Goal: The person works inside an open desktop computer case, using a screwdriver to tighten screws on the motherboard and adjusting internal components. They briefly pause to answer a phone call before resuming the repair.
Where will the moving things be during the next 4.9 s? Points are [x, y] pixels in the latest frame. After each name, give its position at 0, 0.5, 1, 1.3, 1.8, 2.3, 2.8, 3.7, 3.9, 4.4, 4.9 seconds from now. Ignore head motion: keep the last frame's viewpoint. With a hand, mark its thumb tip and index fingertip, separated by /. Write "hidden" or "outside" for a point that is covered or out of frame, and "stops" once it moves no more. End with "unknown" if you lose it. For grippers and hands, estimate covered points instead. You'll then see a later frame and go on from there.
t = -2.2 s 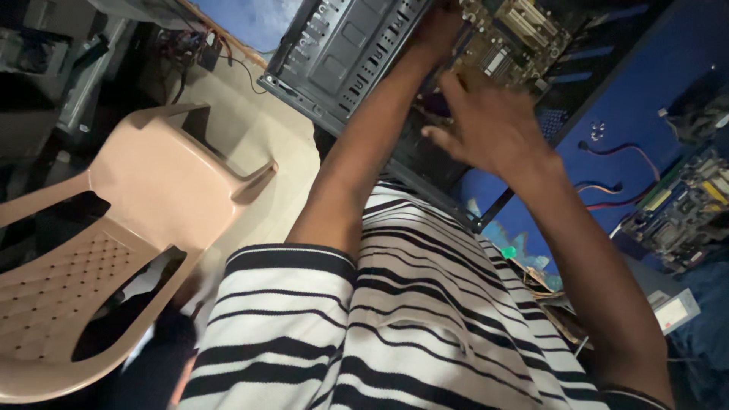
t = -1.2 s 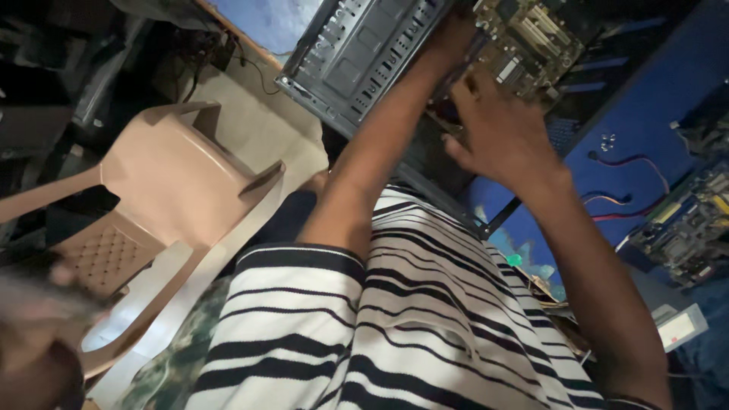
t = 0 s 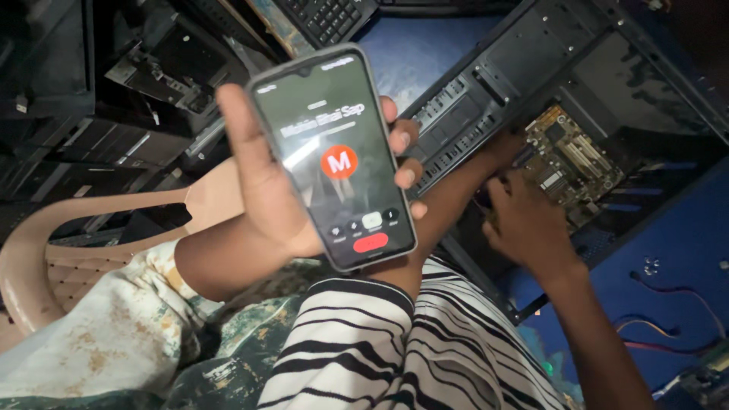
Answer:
screwdriver with red and blue handle: [483, 196] hidden hidden hidden [577, 191] [648, 256] [648, 336] [667, 323] [651, 340] [637, 341] [599, 328]
left hand: [222, 90]/[386, 120] [282, 177]/[430, 142] [541, 145]/[526, 112] [538, 137]/[525, 106] [515, 143]/[509, 113] [513, 146]/[511, 118] [513, 143]/[515, 115] [509, 155]/[521, 135] [518, 162]/[530, 145] [623, 302]/[613, 286] [611, 269]/[574, 258]
right hand: [485, 220]/[497, 190] [490, 217]/[489, 188] [481, 194]/[510, 179] [497, 197]/[532, 182] [678, 232]/[696, 206] [728, 258]/[658, 233] [694, 309]/[628, 288] [707, 364]/[679, 325] [684, 378]/[660, 342] [669, 377]/[658, 366] [603, 361]/[593, 346]

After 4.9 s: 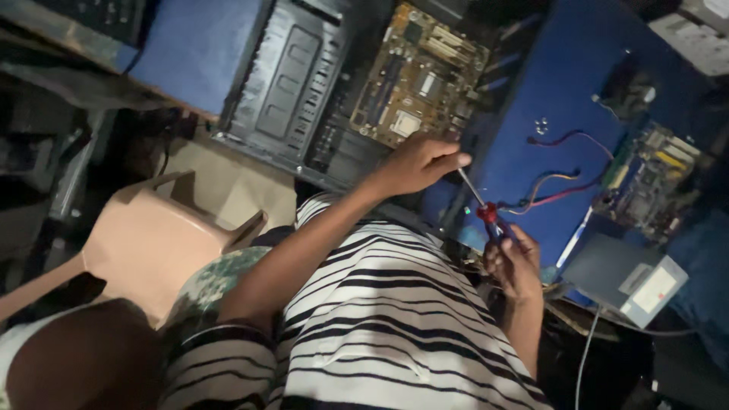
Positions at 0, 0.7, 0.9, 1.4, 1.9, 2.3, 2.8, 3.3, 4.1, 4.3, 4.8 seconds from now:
screwdriver with red and blue handle: [487, 213] [428, 162] [430, 171] [438, 173] [436, 176] [433, 179] [429, 176] [423, 156] [410, 166] [406, 154] [480, 171]
small silver screw: hidden hidden hidden hidden hidden [579, 104] [569, 122] [458, 136] [432, 119] [421, 106] [384, 88]
left hand: [468, 160]/[439, 163] [442, 127]/[443, 152] [447, 129]/[444, 156] [455, 129]/[448, 159] [457, 131]/[449, 159] [455, 134]/[445, 162] [451, 132]/[443, 160] [453, 146]/[454, 130] [431, 120]/[431, 114] [423, 113]/[421, 106] [382, 89]/[376, 80]
right hand: [506, 237]/[497, 227] [475, 198]/[469, 194] [555, 161]/[550, 163] [548, 127]/[549, 130] [545, 120]/[550, 116] [577, 114]/[577, 110] [575, 132]/[566, 131] [469, 136]/[466, 133] [419, 166]/[430, 154] [397, 186]/[423, 150] [492, 204]/[512, 181]

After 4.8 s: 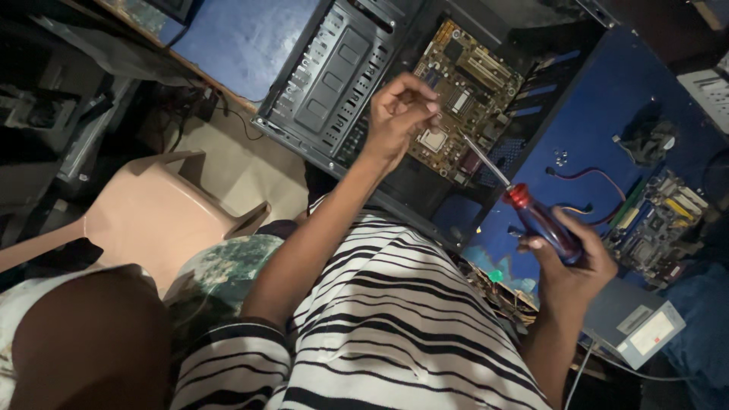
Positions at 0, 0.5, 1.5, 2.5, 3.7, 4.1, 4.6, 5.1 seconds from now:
screwdriver with red and blue handle: [521, 198] [516, 189] [556, 177] [545, 163] [490, 179] [486, 177] [483, 177] [474, 180]
small silver screw: [437, 104] [447, 109] [466, 136] [467, 127] hidden hidden hidden hidden
left hand: [435, 105]/[430, 94] [439, 112]/[443, 99] [459, 137]/[458, 133] [465, 133]/[469, 120] [438, 149]/[447, 141] [435, 153]/[453, 136] [429, 162]/[455, 130] [439, 147]/[448, 138]
right hand: [530, 232]/[553, 212] [527, 225]/[549, 205] [607, 186]/[615, 184] [597, 180]/[599, 177] [494, 186]/[512, 165] [486, 185]/[502, 167] [482, 186]/[498, 167] [475, 192]/[490, 172]

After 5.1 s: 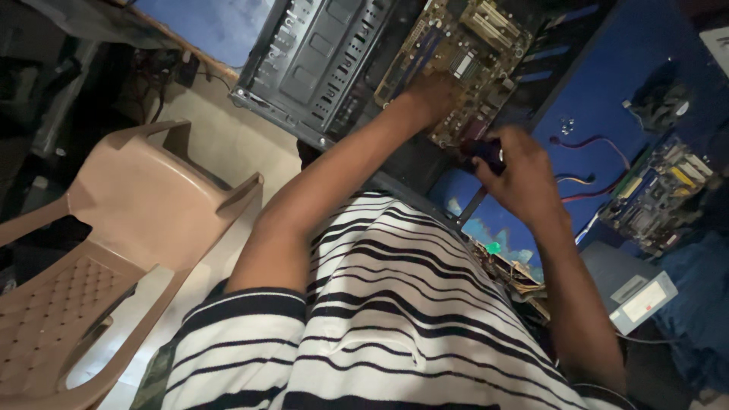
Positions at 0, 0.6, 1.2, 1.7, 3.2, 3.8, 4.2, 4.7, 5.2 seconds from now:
left hand: [436, 112]/[446, 102] [436, 112]/[450, 97] [433, 109]/[445, 102] [432, 114]/[451, 96] [439, 101]/[448, 95] [438, 103]/[452, 91] [439, 103]/[448, 95] [436, 106]/[452, 94] [453, 114]/[463, 95]
right hand: [477, 162]/[494, 139] [476, 162]/[498, 148] [462, 170]/[490, 158] [479, 162]/[498, 142] [468, 167]/[490, 146] [476, 159]/[486, 140] [479, 170]/[482, 142] [480, 168]/[491, 142] [480, 161]/[498, 139]

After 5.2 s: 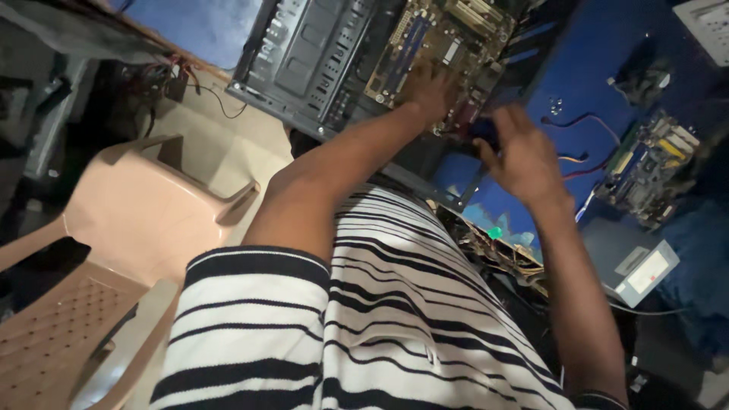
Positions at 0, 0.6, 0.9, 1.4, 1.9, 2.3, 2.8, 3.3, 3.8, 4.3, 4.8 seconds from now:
screwdriver with red and blue handle: [474, 130] [472, 130] [472, 137] [464, 138] [467, 135] [471, 134] [473, 128] [466, 121] [456, 143] stops
right hand: [476, 144]/[492, 120] [474, 147]/[488, 124] [470, 150]/[494, 125] [457, 159]/[472, 125] [474, 151]/[490, 128] [462, 147]/[492, 135] [492, 143]/[485, 117] [487, 132]/[472, 112] [461, 161]/[473, 136] [459, 161]/[469, 142] [466, 157]/[468, 138]

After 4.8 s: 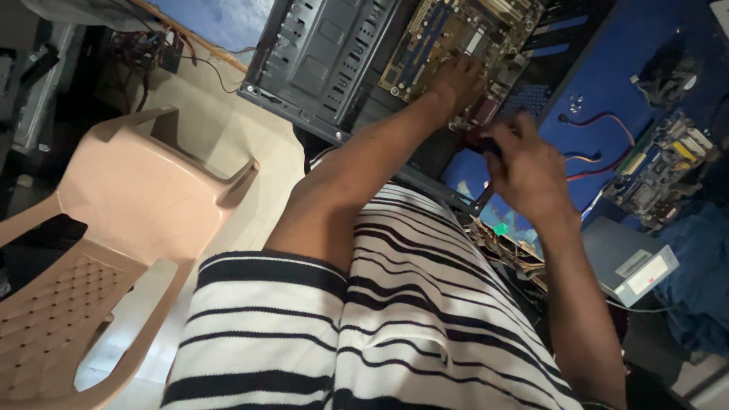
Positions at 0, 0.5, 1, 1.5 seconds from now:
left hand: [459, 103]/[477, 79] [467, 96]/[479, 80] [466, 100]/[478, 81] [474, 93]/[478, 82]
right hand: [487, 154]/[490, 134] [493, 154]/[508, 131] [479, 153]/[490, 130] [486, 167]/[505, 139]

